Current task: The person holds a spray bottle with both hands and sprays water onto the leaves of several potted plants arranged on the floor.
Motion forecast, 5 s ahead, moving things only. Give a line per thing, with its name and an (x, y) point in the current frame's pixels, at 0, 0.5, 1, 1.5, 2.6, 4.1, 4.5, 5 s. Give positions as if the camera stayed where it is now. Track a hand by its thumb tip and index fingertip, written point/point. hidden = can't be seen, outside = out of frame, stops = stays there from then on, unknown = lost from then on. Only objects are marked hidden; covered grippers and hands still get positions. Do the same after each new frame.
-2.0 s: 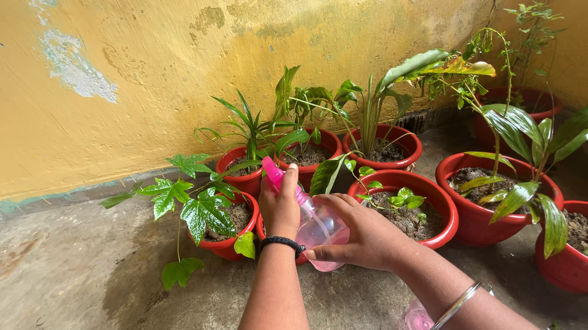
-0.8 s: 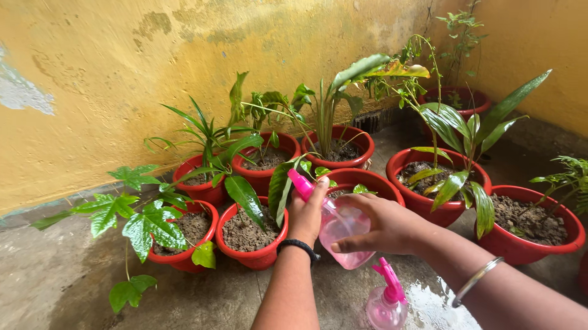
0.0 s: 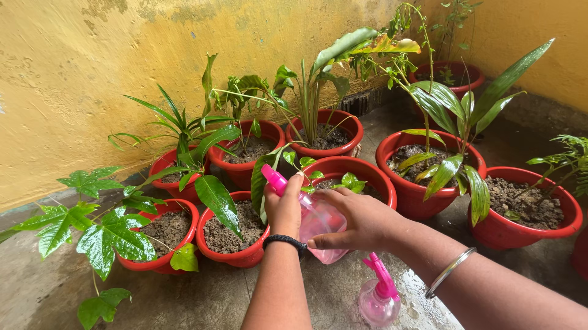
clear pink spray bottle with squarish body: (314, 222) (307, 220) (353, 228) (385, 235) (347, 229) (372, 214) (401, 211) (445, 182)
left hand: (298, 175)/(287, 178) (288, 171)/(283, 176) (331, 179)/(332, 183) (363, 189)/(364, 197) (322, 176)/(324, 185) (357, 184)/(363, 200) (379, 182)/(384, 194) (461, 230)/(411, 144)
right hand: (316, 248)/(316, 194) (308, 249)/(308, 187) (354, 257)/(350, 196) (390, 264)/(382, 206) (352, 261)/(348, 202) (387, 148)/(391, 158) (421, 133)/(412, 152) (489, 114)/(465, 130)

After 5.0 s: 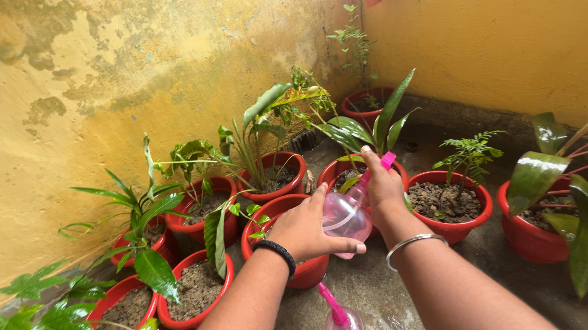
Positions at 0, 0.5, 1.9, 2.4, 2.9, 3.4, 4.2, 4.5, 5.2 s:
clear pink spray bottle with squarish body: (350, 212) (349, 207) (467, 203) (473, 192) (529, 181) outside outside outside outside
left hand: (358, 254)/(318, 185) (352, 248)/(327, 181) (487, 251)/(432, 182) (485, 240)/(443, 159) (536, 236)/(499, 149) outside outside outside outside/(548, 183)
right hand: (368, 149)/(363, 161) (368, 148)/(366, 155) (483, 132)/(479, 149) (500, 121)/(489, 139) (579, 112)/(568, 119) outside outside outside outside

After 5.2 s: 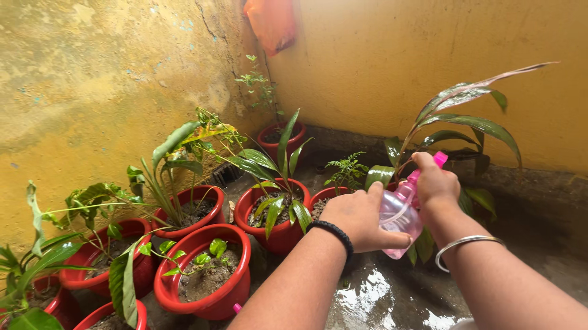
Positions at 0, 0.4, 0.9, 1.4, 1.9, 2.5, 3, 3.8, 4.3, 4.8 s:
clear pink spray bottle with squarish body: (402, 210) (377, 200) (414, 183) (409, 194) (343, 214) (325, 218) (348, 208) (292, 230) (256, 248) (270, 237)
left hand: (404, 247)/(374, 190) (379, 241)/(345, 180) (411, 227)/(385, 161) (410, 236)/(381, 174) (353, 249)/(315, 195) (330, 243)/(299, 198) (353, 242)/(326, 191) (269, 219)/(264, 216) (223, 243)/(244, 254) (245, 247)/(250, 239)
right hand: (418, 153)/(415, 172) (385, 140)/(385, 149) (434, 126)/(436, 136) (421, 136)/(423, 146) (343, 162)/(348, 182) (328, 166)/(330, 180) (354, 157)/(356, 170) (293, 166)/(296, 179) (249, 185)/(259, 198) (276, 178)/(282, 192)

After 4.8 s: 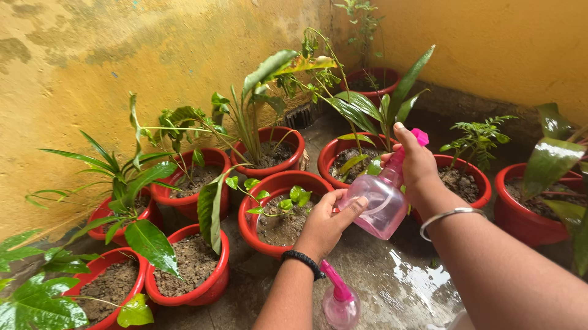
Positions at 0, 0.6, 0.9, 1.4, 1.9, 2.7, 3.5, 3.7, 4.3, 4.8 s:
clear pink spray bottle with squarish body: (380, 195) (404, 196) (395, 194) (377, 195) (384, 199) (366, 219) (300, 239) (292, 230) (294, 238) (283, 234)
left hand: (362, 201)/(356, 193) (386, 204)/(376, 187) (374, 198)/(367, 189) (377, 216)/(356, 189) (388, 217)/(370, 193) (357, 211)/(328, 188) (287, 204)/(276, 195) (273, 192)/(275, 195) (267, 189)/(273, 199) (256, 186)/(260, 191)
right hand: (400, 127)/(395, 146) (425, 127)/(420, 150) (415, 127)/(409, 149) (384, 127)/(384, 139) (392, 128)/(391, 142) (339, 158)/(345, 165) (273, 208)/(280, 196) (280, 218)/(284, 202) (277, 238)/(288, 214) (265, 238)/(278, 211)

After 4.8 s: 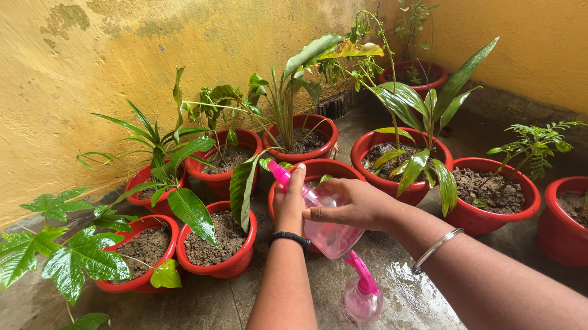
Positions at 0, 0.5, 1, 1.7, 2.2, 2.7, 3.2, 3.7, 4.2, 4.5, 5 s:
clear pink spray bottle with squarish body: (323, 217) (325, 216) (335, 215) (370, 231) (393, 234) (392, 232) (333, 220) (300, 210) (264, 210) (256, 211) (235, 217)
left hand: (299, 167)/(300, 172) (300, 167)/(299, 170) (308, 165)/(307, 177) (343, 178)/(349, 190) (362, 181)/(371, 195) (361, 178)/(369, 189) (306, 164)/(312, 176) (272, 160)/(274, 169) (225, 158)/(227, 169) (213, 158)/(214, 160) (191, 161)/(197, 169)
right hand: (311, 218)/(320, 193) (312, 220)/(321, 190) (324, 220)/(328, 182) (355, 229)/(361, 206) (373, 230)/(382, 210) (374, 231)/(384, 209) (320, 224)/(325, 188) (298, 227)/(302, 174) (268, 235)/(274, 173) (260, 243)/(266, 173) (234, 245)/(245, 184)

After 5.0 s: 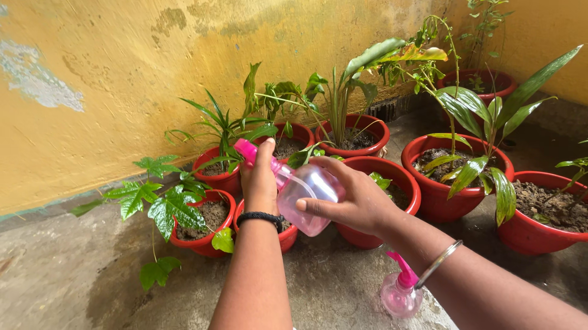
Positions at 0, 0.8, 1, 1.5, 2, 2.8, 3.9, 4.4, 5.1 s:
clear pink spray bottle with squarish body: (300, 192) (298, 189) (304, 188) (324, 203) (309, 204) (217, 208) (231, 204) (269, 166) (273, 141)
left hand: (268, 140)/(269, 149) (273, 136)/(271, 142) (277, 134)/(274, 144) (293, 155)/(290, 170) (277, 155)/(275, 163) (175, 169)/(175, 175) (198, 150)/(198, 150) (249, 111)/(252, 120) (256, 95)/(257, 108)
right hand: (304, 209)/(312, 163) (296, 208)/(311, 161) (304, 207)/(316, 158) (327, 215)/(334, 175) (312, 220)/(319, 174) (220, 240)/(227, 173) (223, 239)/(239, 169) (263, 191)/(281, 134) (265, 157)/(282, 115)

